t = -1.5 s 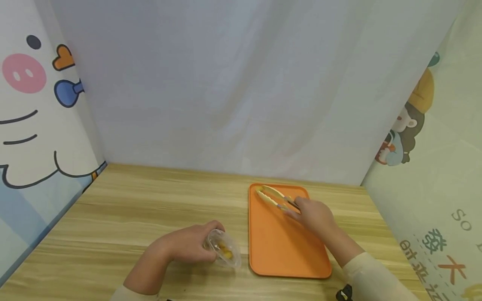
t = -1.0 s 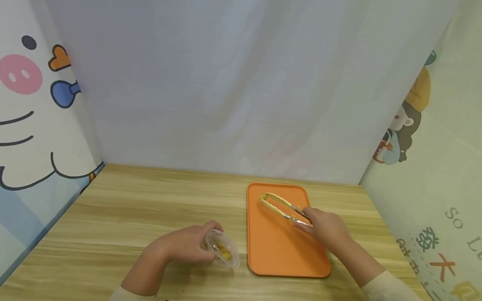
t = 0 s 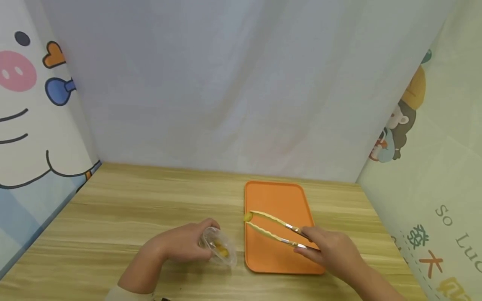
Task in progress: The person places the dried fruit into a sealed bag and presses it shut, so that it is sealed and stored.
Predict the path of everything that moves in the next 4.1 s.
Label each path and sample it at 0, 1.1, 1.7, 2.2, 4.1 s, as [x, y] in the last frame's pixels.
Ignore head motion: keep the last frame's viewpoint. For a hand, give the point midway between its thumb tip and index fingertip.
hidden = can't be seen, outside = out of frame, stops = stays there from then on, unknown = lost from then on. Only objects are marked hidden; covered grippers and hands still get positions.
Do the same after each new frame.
metal tongs with yellow tips: [294, 237] [274, 254] [282, 249] [323, 225] [345, 238]
yellow dried fruit piece: [248, 217] [223, 246] hidden hidden hidden
right hand: [291, 238] [275, 250] [282, 245] [317, 227] [336, 223]

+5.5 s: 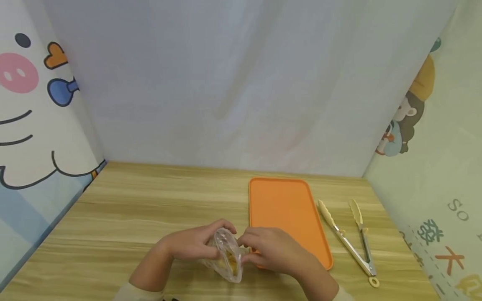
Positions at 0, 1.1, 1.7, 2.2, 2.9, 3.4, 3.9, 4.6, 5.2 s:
clear zip bag of dried fruit: [224, 255] [226, 256] [230, 249] [230, 246] [236, 238] [256, 220] [263, 220] [268, 220] [272, 225]
left hand: [225, 237] [225, 239] [227, 230] [226, 231] [224, 223] [227, 238] [225, 240] [228, 243] [233, 228]
right hand: [236, 250] [242, 248] [246, 238] [245, 226] [256, 218] [283, 204] [297, 196] [304, 195] [298, 203]

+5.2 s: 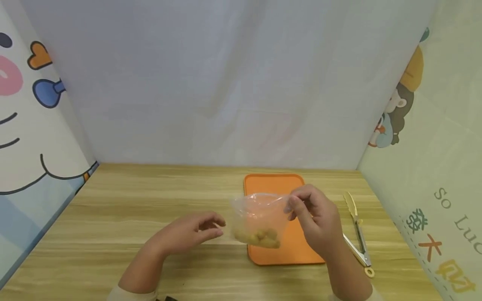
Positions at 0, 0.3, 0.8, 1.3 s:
clear zip bag of dried fruit: [259, 220] [263, 226] [245, 228] [218, 220]
left hand: [223, 224] [221, 206] [221, 207] [202, 194]
right hand: [284, 198] [278, 202] [270, 203] [248, 216]

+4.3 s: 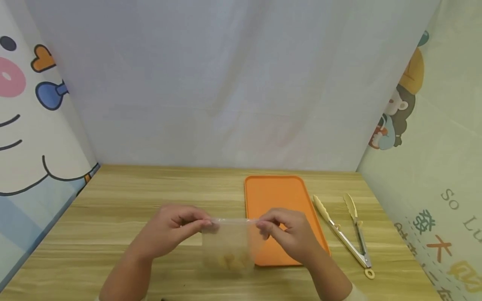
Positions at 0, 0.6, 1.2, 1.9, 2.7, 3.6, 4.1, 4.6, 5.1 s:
clear zip bag of dried fruit: [231, 245] [238, 248] [240, 249] [241, 249] [240, 252] [241, 253] [241, 254] stops
left hand: [209, 220] [213, 226] [218, 226] [222, 226] [224, 228] [227, 231] [231, 231] [232, 234] [238, 236]
right hand: [255, 222] [262, 225] [263, 224] [261, 224] [257, 226] [254, 230] [252, 232] [252, 234] [249, 237]

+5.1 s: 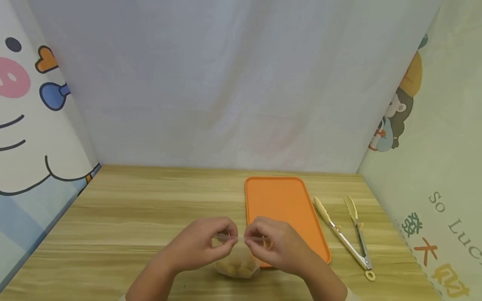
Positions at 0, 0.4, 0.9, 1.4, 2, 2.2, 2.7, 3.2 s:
clear zip bag of dried fruit: [238, 257] [239, 257] [240, 259] [239, 257] [239, 253] [239, 253] [229, 244] [229, 244]
left hand: [233, 236] [233, 236] [236, 237] [229, 234] [218, 231] [215, 231] [216, 228] [210, 223]
right hand: [245, 236] [244, 236] [243, 237] [247, 233] [259, 231] [264, 231] [253, 218] [255, 227]

